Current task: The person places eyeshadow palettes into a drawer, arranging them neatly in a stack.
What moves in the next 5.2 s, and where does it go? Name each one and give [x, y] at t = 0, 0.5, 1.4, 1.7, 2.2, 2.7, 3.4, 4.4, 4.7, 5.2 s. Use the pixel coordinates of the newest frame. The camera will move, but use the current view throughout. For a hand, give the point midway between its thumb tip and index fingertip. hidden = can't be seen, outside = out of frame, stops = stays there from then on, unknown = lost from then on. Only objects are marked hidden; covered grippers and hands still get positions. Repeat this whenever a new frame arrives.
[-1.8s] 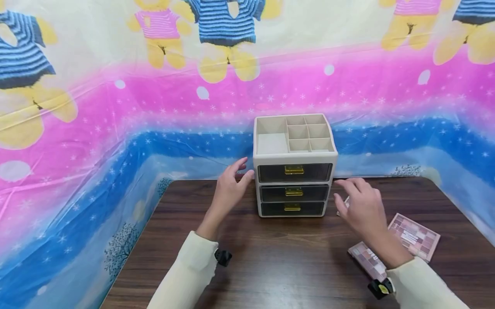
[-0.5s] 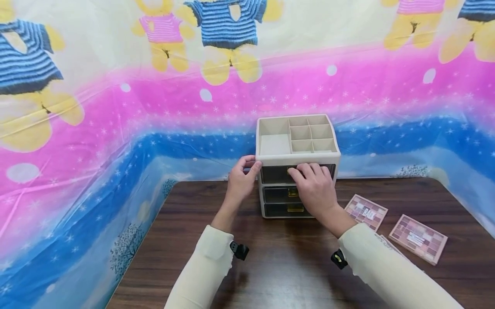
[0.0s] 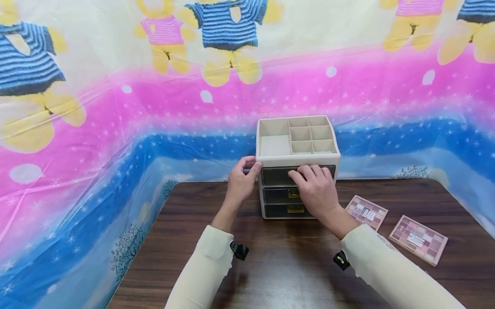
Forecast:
clear top drawer with gold handle: [299, 175] [299, 183] [302, 195] stops
pink eyeshadow palette: [386, 256] [386, 256] [386, 256] [386, 256] [386, 256] [379, 260] [381, 239] [321, 187] [319, 185] [309, 195]
right hand: [287, 171] [290, 183] [293, 209] [295, 210] [349, 205] [360, 255] [360, 231] [309, 189] [309, 188] [327, 171]

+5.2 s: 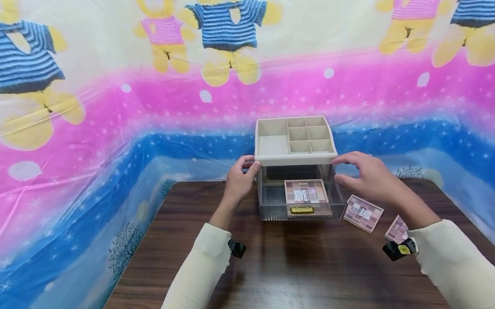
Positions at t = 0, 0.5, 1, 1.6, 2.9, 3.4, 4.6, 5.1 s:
pink eyeshadow palette: [363, 214] [363, 214] [361, 213] [361, 214] [336, 174] [312, 190] stops
right hand: [324, 170] [342, 191] [346, 209] [348, 211] [324, 178] [304, 190] [381, 226] [385, 233]

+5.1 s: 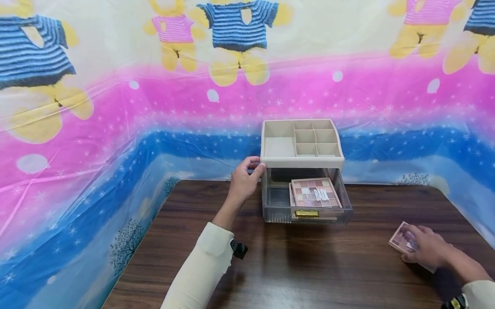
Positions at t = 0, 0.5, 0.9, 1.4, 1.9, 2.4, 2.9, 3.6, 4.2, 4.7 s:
pink eyeshadow palette: [416, 246] [413, 241] [395, 211] [369, 181] [319, 190] [315, 189] stops
right hand: [388, 238] [387, 229] [370, 205] [345, 184] [304, 194] [305, 189] [302, 200] [301, 213] [297, 213] [295, 197]

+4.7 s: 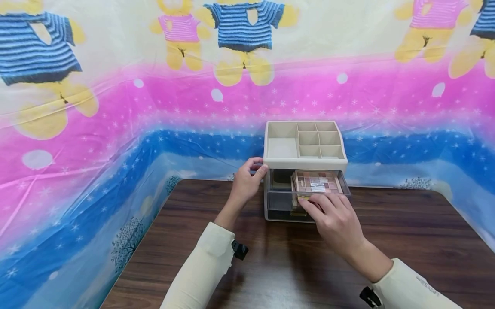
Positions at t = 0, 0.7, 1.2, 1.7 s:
right hand: [299, 199] [294, 184] [294, 178] unknown

